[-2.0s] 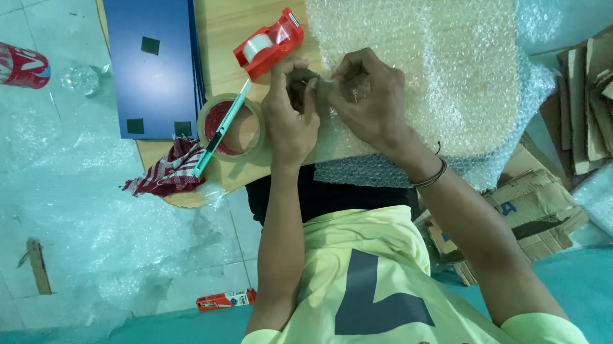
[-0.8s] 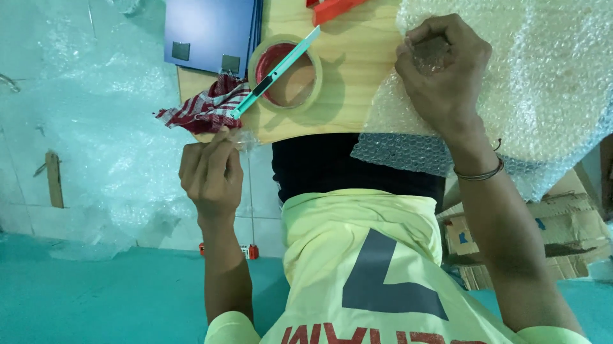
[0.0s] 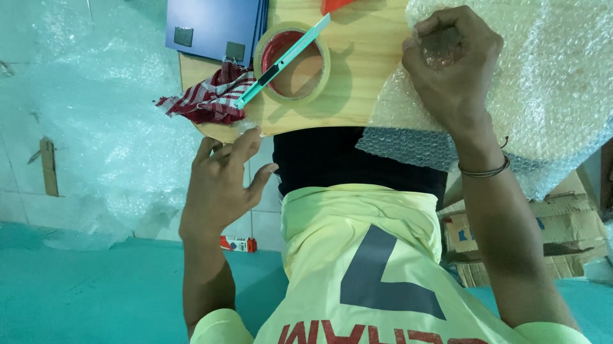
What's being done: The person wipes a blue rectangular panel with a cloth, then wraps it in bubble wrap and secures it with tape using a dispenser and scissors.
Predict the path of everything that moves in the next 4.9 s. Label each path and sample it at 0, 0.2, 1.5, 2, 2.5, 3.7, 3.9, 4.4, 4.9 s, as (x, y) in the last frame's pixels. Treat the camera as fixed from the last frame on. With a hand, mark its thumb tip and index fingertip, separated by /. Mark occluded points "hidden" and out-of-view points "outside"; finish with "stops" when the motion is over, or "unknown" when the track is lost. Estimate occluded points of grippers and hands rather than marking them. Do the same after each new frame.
clear bubble wrap sheet: (508, 81) (514, 80) (513, 70) (493, 66) (504, 67) (524, 54) (511, 53) (489, 63) (483, 65)
left hand: (273, 164)/(254, 129) (254, 144)/(246, 124) (464, 136)/(473, 114) outside outside (577, 141)/(591, 133) (526, 151)/(528, 146) (222, 141)/(221, 129) (246, 146)/(249, 138)
right hand: (407, 39)/(424, 26) (403, 43)/(418, 25) outside outside outside (565, 145)/(557, 136) (513, 174)/(535, 131) (491, 148)/(519, 115) (493, 143)/(519, 113)

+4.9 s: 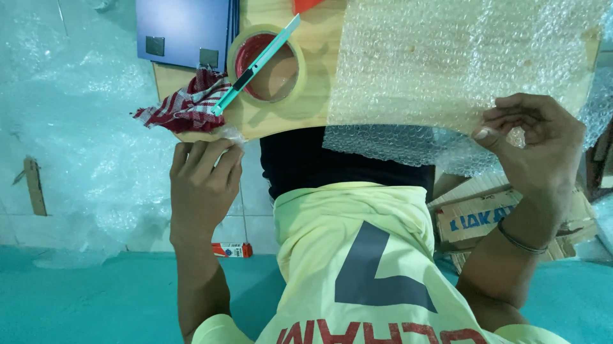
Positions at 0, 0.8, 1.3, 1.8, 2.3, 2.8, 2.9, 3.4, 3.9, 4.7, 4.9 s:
clear bubble wrap sheet: (465, 57) (469, 54) (486, 49) (489, 49) (494, 60) (485, 91) (486, 91) (497, 93) (505, 95) (456, 95) (458, 87)
left hand: (235, 153)/(238, 146) (278, 213)/(256, 184) (364, 199)/(363, 165) (399, 165)/(394, 139) (416, 155)/(416, 129) (397, 132)/(413, 114) (400, 130)/(415, 113) (561, 18)/outside (572, 32)/(578, 24) (242, 141)/(237, 135) (235, 136)/(237, 130)
right hand: (480, 134)/(503, 103) (481, 140)/(501, 106) (455, 149)/(479, 119) (456, 122)/(480, 102) (417, 113)/(443, 84) (581, 0)/outside (581, 1)/outside (549, 35)/(564, 36) (564, 45)/(564, 56) (580, 30)/(594, 31) (591, 23)/(612, 21)

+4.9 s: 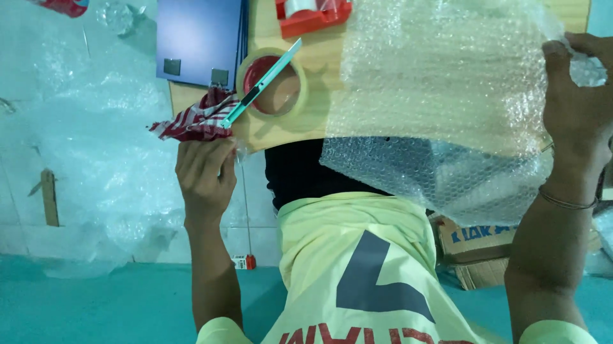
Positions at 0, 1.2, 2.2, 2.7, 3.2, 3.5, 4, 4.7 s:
clear bubble wrap sheet: (441, 100) (441, 109) (467, 114) (467, 122) (459, 128) (459, 129) (455, 136) (441, 133)
left hand: (232, 147)/(233, 140) (325, 233)/(329, 200) (498, 24)/(490, 24) (500, 55)/(506, 49) (482, 54)/(528, 27) (483, 48)/(525, 28) (463, 54)/(485, 31) (467, 68)/(479, 48)
right hand: (554, 42)/(572, 40) (532, 65)/(550, 65) (527, 96)/(540, 90) (495, 72)/(543, 39) (483, 61)/(492, 64) (478, 63)/(485, 72) (475, 78)/(473, 79) (467, 49)/(476, 53)

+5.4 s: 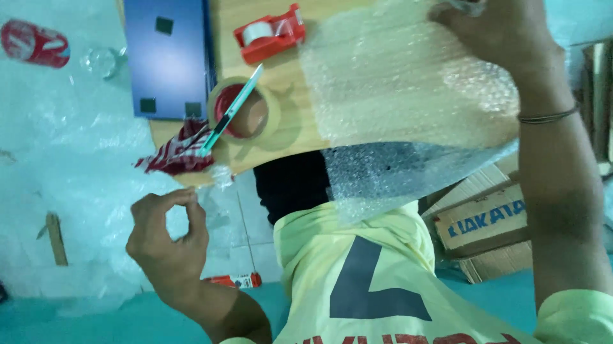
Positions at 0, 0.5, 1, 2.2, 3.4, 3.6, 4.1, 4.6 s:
clear bubble wrap sheet: (417, 105) (416, 101) (414, 103) (422, 94) (434, 93) (436, 91) (437, 87) (439, 84)
left hand: (198, 205)/(190, 196) (218, 170)/(225, 175) (258, 207)/(246, 170) (358, 120)/(349, 91) (396, 118)/(380, 86) (494, 114)/(504, 84) (510, 84)/(531, 49) (513, 84)/(518, 59)
right hand: (437, 13)/outside (439, 4)/outside (441, 7)/outside outside (594, 20)/(593, 11) (568, 47)/(552, 38) (532, 83)/(528, 63) (500, 94)/(509, 80)

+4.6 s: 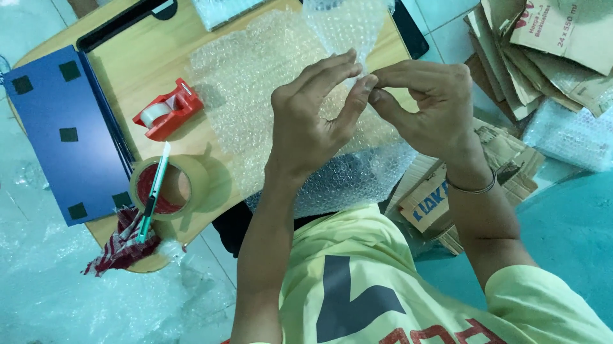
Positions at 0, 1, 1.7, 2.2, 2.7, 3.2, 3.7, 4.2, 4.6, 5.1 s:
clear bubble wrap sheet: (311, 110) (329, 127) (329, 134) (320, 139) (323, 137) (313, 129) (330, 119) (359, 93) (329, 108) (311, 110)
left hand: (368, 91)/(359, 69) (327, 66)/(345, 59) (369, 91)/(387, 48) (356, 106)/(356, 100) (333, 96)/(329, 103) (269, 58)/(261, 60) (158, 229)/(138, 234) (132, 293)/(120, 300) (166, 264)/(161, 266) (192, 273)/(164, 260)
right hand: (372, 97)/(371, 83) (381, 91)/(378, 82) (390, 92)/(388, 84) (361, 108)/(373, 111) (339, 121)/(348, 125) (346, 123)/(352, 127) outside/(421, 8) outside (334, 115)/(343, 92) (300, 120)/(308, 93)

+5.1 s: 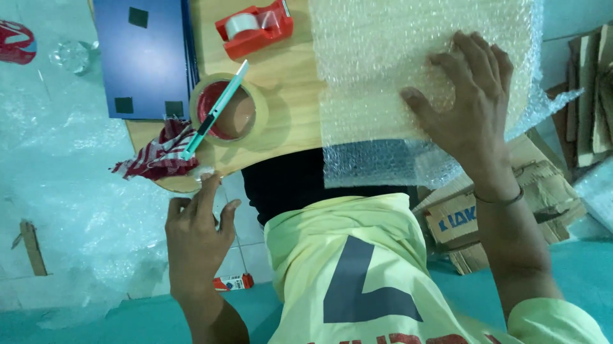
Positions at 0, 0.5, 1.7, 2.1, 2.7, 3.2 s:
clear bubble wrap sheet: (421, 81) (432, 79) (445, 81) (461, 59) (437, 66) (424, 51)
left hand: (233, 201)/(215, 177) (327, 183)/(318, 143) (372, 81)/(379, 50) (370, 7)/outside unknown
right hand: (406, 87)/(432, 62) (440, 67)/(463, 48) (502, 11)/outside unknown

